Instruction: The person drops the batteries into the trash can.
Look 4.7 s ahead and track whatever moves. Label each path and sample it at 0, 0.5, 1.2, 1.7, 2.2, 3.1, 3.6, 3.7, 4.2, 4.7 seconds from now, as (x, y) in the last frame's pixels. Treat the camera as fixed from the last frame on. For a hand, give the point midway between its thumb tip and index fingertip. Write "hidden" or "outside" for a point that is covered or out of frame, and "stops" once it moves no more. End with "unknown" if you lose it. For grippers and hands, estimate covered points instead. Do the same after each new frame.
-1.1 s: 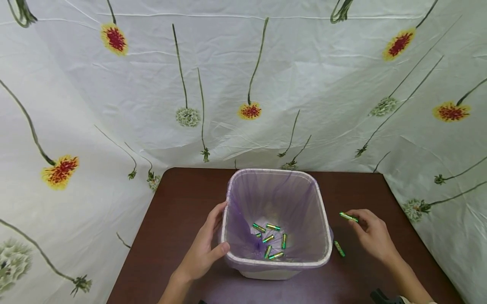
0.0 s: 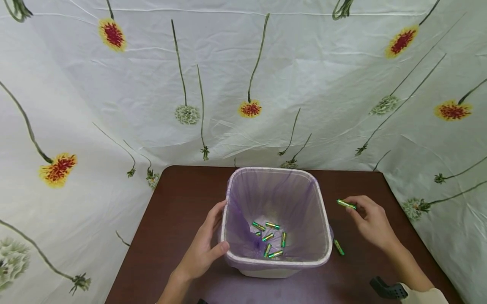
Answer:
green and gold battery: (347, 204) (347, 201) (343, 195) (342, 191) (336, 183) (310, 176) (294, 176) (292, 177) (281, 242) (281, 242)
right hand: (336, 206) (335, 201) (333, 196) (331, 191) (325, 184) (299, 178) (284, 178) (282, 179) (280, 178) (284, 179)

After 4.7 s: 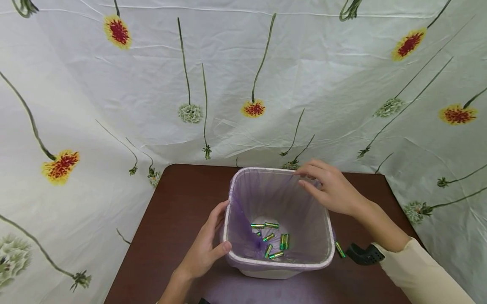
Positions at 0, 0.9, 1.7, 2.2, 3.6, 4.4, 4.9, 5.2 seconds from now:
right hand: (288, 180) (313, 185) (326, 189) (330, 192) (331, 200) (330, 209) (329, 212) (328, 214)

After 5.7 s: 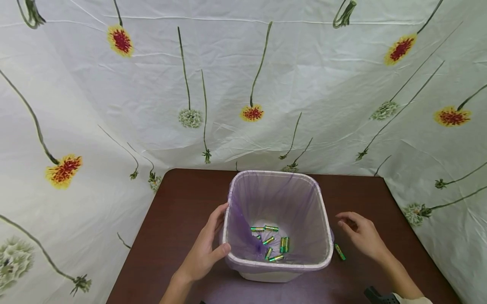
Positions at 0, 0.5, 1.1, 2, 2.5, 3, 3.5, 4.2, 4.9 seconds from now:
green and gold battery: (340, 253) (340, 253) (340, 253) hidden hidden (341, 251) (343, 251) (347, 244) (348, 235)
right hand: (327, 219) (326, 222) (325, 229) (324, 240) (324, 242) (327, 245) (327, 246) (330, 239) (332, 231)

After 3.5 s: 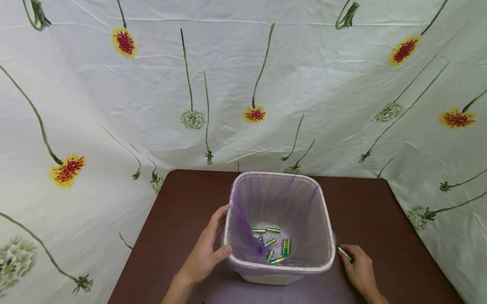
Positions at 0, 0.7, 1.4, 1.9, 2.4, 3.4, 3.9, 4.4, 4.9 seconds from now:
green and gold battery: (345, 253) (349, 246) (351, 238) (354, 234) (354, 228) (353, 209) (338, 197) (325, 195) (317, 192)
right hand: (329, 248) (332, 241) (335, 234) (338, 231) (339, 225) (340, 207) (324, 198) (311, 194) (302, 191)

